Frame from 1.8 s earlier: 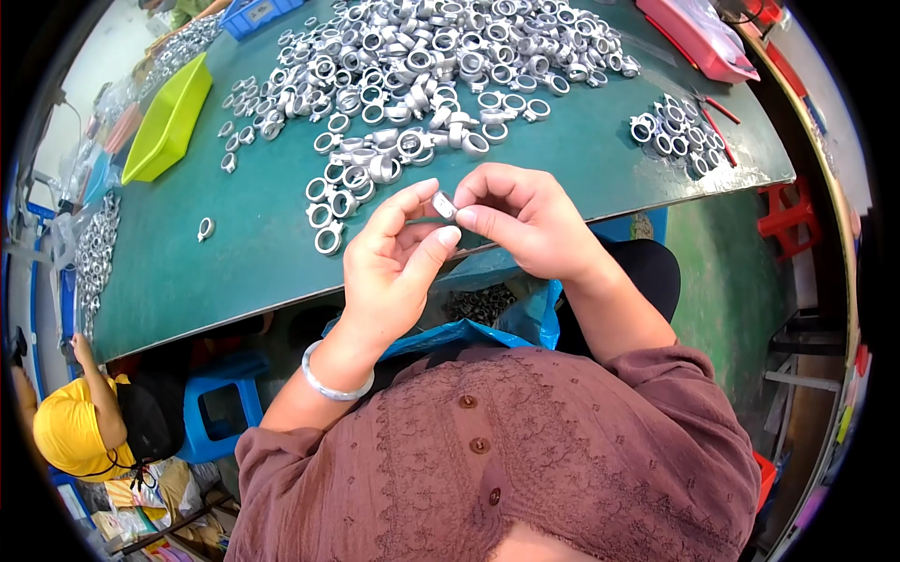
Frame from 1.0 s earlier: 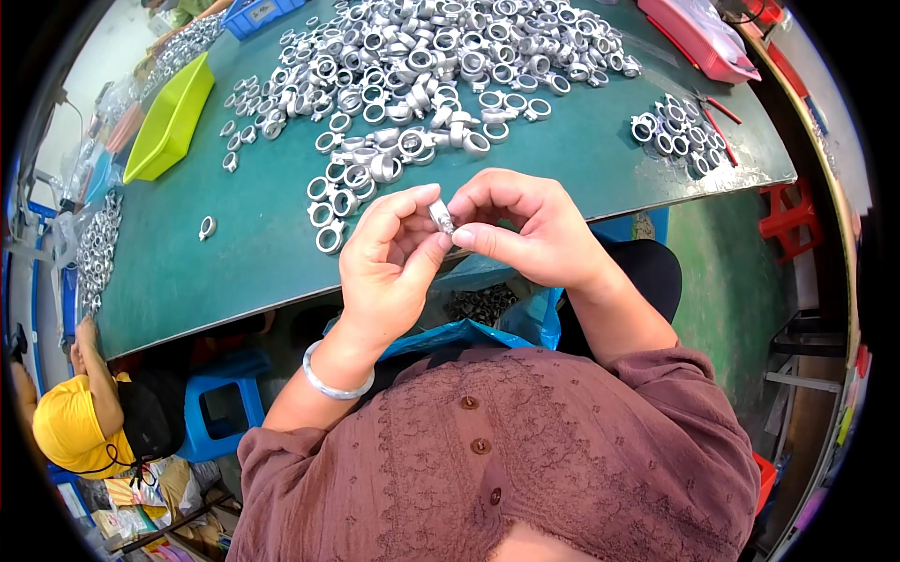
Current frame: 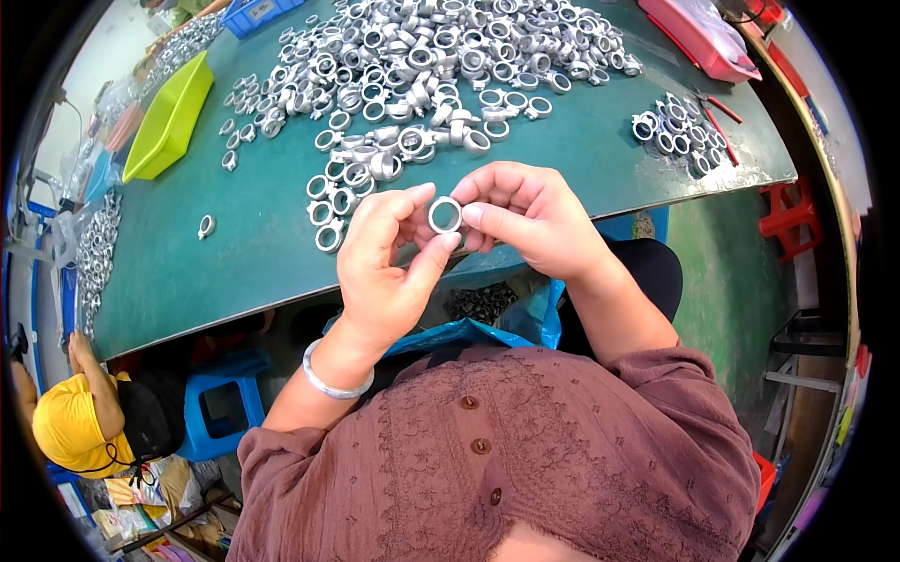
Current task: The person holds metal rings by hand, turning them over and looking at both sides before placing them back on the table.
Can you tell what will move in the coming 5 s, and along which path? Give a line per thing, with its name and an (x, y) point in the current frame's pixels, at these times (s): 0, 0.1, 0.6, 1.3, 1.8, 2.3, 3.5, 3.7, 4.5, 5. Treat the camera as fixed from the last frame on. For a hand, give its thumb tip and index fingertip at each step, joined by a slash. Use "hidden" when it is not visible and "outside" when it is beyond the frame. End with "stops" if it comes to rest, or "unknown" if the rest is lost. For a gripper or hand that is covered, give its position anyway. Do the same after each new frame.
silver metal ring: (444, 215) (443, 213) (445, 215) (446, 229) (449, 236) (491, 300) hidden hidden hidden hidden
silver metal ring: (477, 140) (477, 140) (477, 140) (477, 140) (477, 140) (475, 141) (444, 215) (448, 218) (454, 215) (446, 224)
left hand: (445, 238)/(428, 186) (444, 237)/(432, 192) (447, 240)/(443, 201) (455, 253)/(433, 190) (451, 253)/(446, 208) (486, 318)/(492, 289) (447, 234)/(444, 187) (446, 239)/(442, 191) (430, 222)/(443, 195) (454, 248)/(419, 182)
right hand: (470, 210)/(456, 203) (470, 207)/(457, 201) (474, 208)/(460, 199) (475, 226)/(456, 201) (475, 224)/(458, 204) (496, 171)/(488, 147) (476, 232)/(465, 213) (473, 230)/(471, 209) (482, 208)/(472, 197) (480, 217)/(464, 199)

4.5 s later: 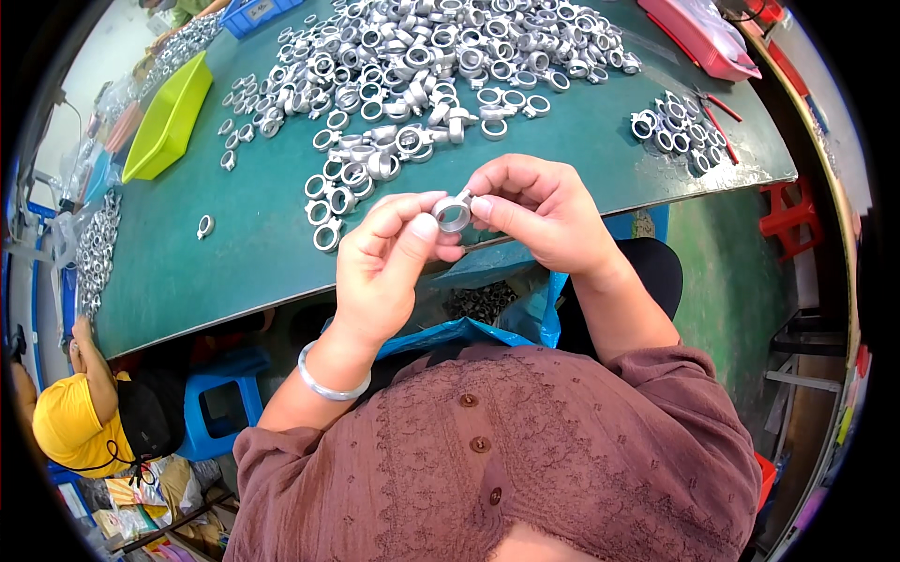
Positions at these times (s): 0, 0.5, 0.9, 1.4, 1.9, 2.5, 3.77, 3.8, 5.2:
silver metal ring: (451, 214) (443, 223) (474, 268) hidden hidden hidden hidden hidden hidden
silver metal ring: (494, 128) (494, 128) (494, 128) hidden hidden (441, 211) (453, 216) (453, 216) (452, 224)
silver metal ring: (456, 131) (456, 131) (456, 131) (456, 142) (454, 175) stops
left hand: (428, 221)/(441, 194) (452, 247)/(417, 181) (472, 285)/(475, 246) (470, 316)/(476, 286) (457, 273)/(460, 246) (432, 220)/(436, 180) (428, 220)/(458, 204) (425, 219)/(458, 204) (414, 211)/(457, 225)
right hand: (480, 206)/(470, 196) (477, 216)/(462, 198) (486, 183)/(477, 163) (472, 156)/(458, 126) (488, 188)/(479, 173) (478, 220)/(467, 183) (475, 216)/(472, 202) (475, 216)/(472, 203) (478, 210)/(465, 192)

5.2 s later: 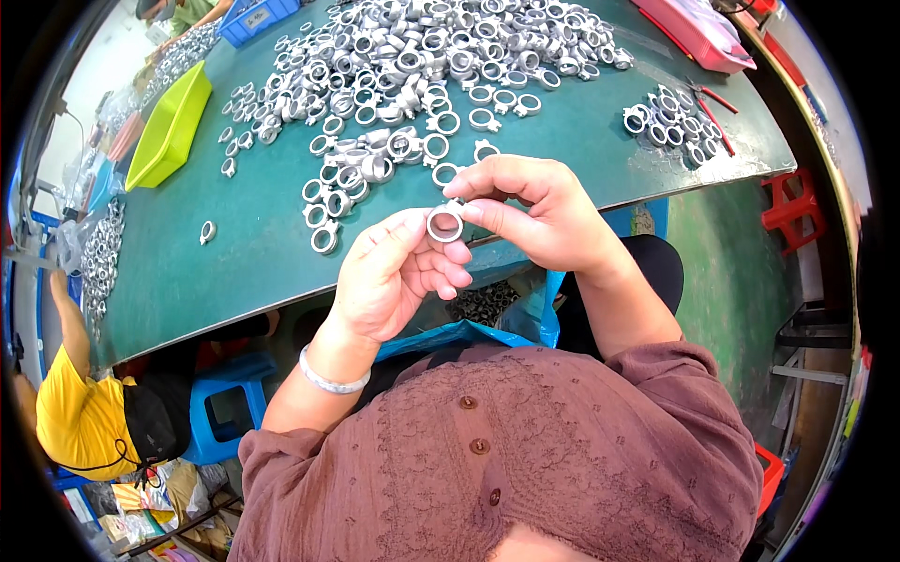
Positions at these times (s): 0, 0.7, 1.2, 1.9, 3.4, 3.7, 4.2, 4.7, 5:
silver metal ring: (444, 223) (448, 219) (442, 216) (465, 300) hidden hidden hidden hidden hidden
silver metal ring: (446, 174) (446, 174) (446, 174) (445, 175) (429, 223) stops
left hand: (407, 211)/(450, 224) (416, 214)/(448, 218) (407, 213)/(436, 227) (461, 315)/(453, 311) (420, 222)/(434, 201) (423, 223)/(440, 197) (417, 222)/(438, 198) (409, 221)/(434, 197) (399, 216)/(427, 197)
right hand: (469, 208)/(455, 191) (472, 207)/(452, 191) (464, 209)/(453, 199) (457, 181)/(449, 156) (448, 238)/(446, 213) (446, 236)/(442, 210) (445, 236)/(439, 204) (454, 226)/(444, 202) (456, 218)/(445, 201)

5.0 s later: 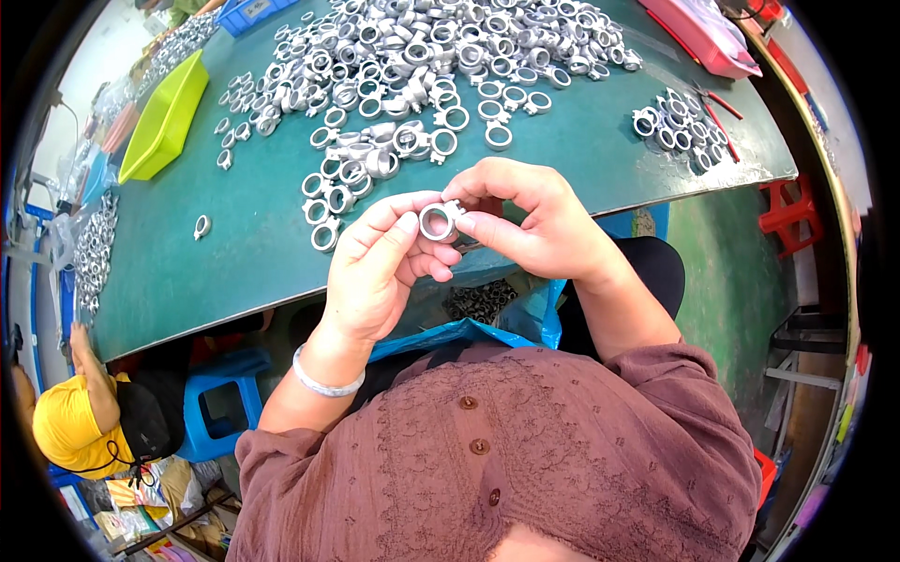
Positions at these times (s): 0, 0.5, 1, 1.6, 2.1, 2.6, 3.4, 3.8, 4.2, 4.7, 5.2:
silver metal ring: (437, 222) (437, 223) (436, 222) (440, 223) (439, 224) (441, 226) (433, 221) (485, 293) hidden hidden hidden
silver metal ring: (498, 135) (498, 135) (498, 135) (498, 135) (498, 135) (498, 135) (498, 135) (498, 137) (477, 155) (439, 206) (443, 213)
left hand: (405, 214)/(434, 194) (404, 210)/(437, 198) (404, 211)/(440, 201) (405, 211)/(439, 223) (406, 211)/(440, 223) (405, 212)/(439, 226) (401, 205)/(439, 210) (473, 292)/(477, 275) (479, 291)/(487, 262) (442, 225)/(447, 184) (446, 235)/(438, 193)
right hand: (465, 218)/(454, 200) (463, 220)/(455, 202) (461, 220)/(455, 206) (465, 213)/(462, 217) (465, 211)/(460, 215) (467, 213)/(463, 215) (465, 215)/(460, 218) (498, 154)/(498, 142) (495, 169)/(494, 158) (471, 226)/(459, 210) (473, 227)/(463, 206)

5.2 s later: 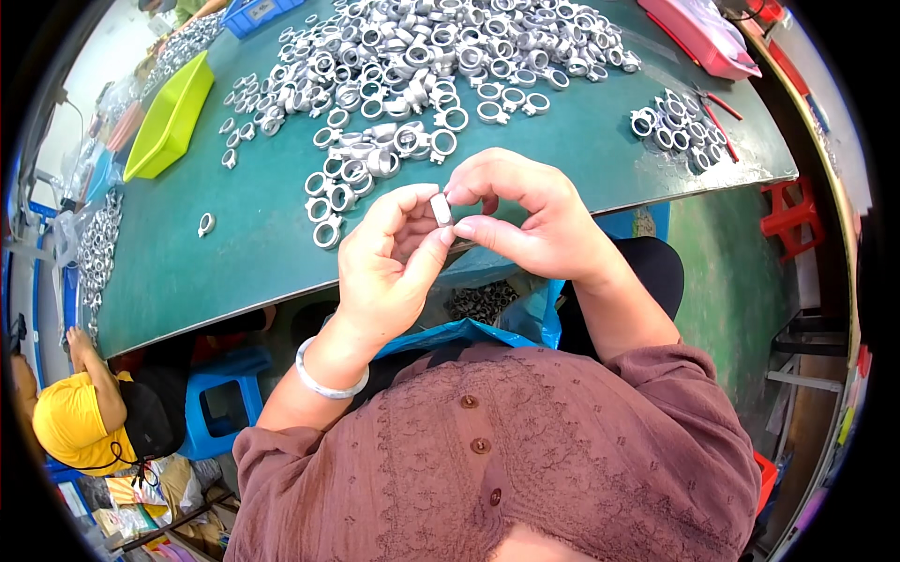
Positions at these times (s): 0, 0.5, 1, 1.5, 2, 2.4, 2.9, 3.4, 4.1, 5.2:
silver metal ring: (442, 209) (440, 216) (437, 216) (437, 217) (444, 219) (442, 224) (445, 231) (461, 294) hidden hidden
silver metal ring: (443, 143) (443, 143) (443, 143) (443, 143) (443, 143) (443, 143) (443, 143) (440, 142) (431, 196) (438, 204)
left hand: (445, 232)/(437, 191) (442, 236)/(431, 193) (444, 238)/(428, 195) (448, 239)/(431, 193) (441, 237)/(431, 195) (453, 248)/(424, 187) (449, 248)/(429, 188) (457, 309)/(464, 281) (432, 228)/(419, 176) (428, 224)/(433, 188)
right hand: (471, 224)/(461, 203) (471, 229)/(460, 201) (470, 218)/(464, 200) (466, 217)/(464, 202) (474, 222)/(464, 206) (477, 221)/(465, 209) (472, 218)/(461, 208) (470, 164)/(460, 145) (448, 212)/(435, 198) (449, 217)/(446, 200)

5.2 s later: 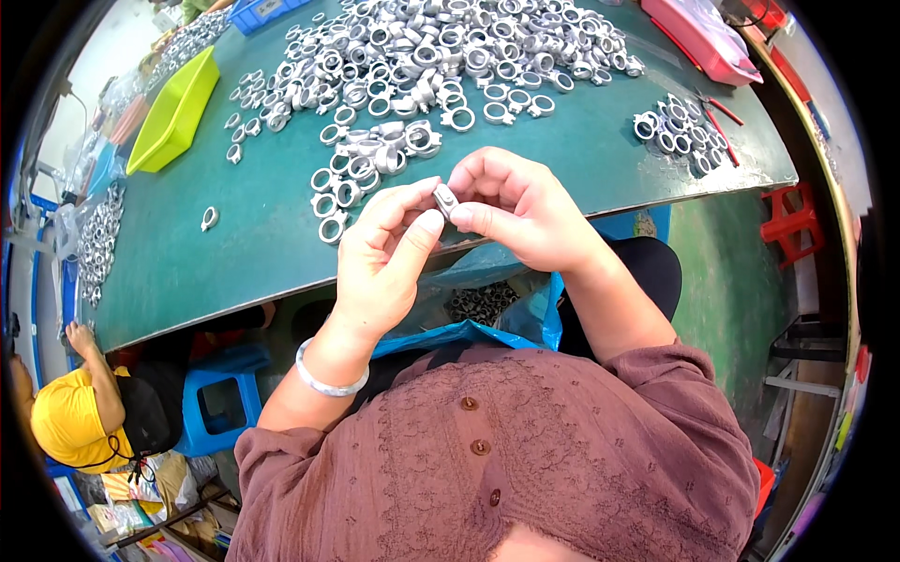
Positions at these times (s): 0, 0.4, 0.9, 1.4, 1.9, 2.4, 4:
silver metal ring: (446, 201) (466, 197) (654, 105) hidden hidden hidden hidden
silver metal ring: (496, 112) (496, 112) (496, 112) (496, 112) (489, 148) (417, 205) (435, 203)
left hand: (435, 221)/(440, 186) (438, 218)/(451, 184) (421, 215)/(430, 189) (431, 220)/(436, 197) (431, 219)/(436, 191) (405, 197)/(415, 188) (423, 216)/(421, 201)
right hand: (456, 215)/(453, 198) (482, 203)/(469, 187) (647, 114)/(653, 100) (562, 112)/(568, 88) (496, 158)/(496, 135) (432, 220)/(422, 187) (455, 201)/(441, 179)

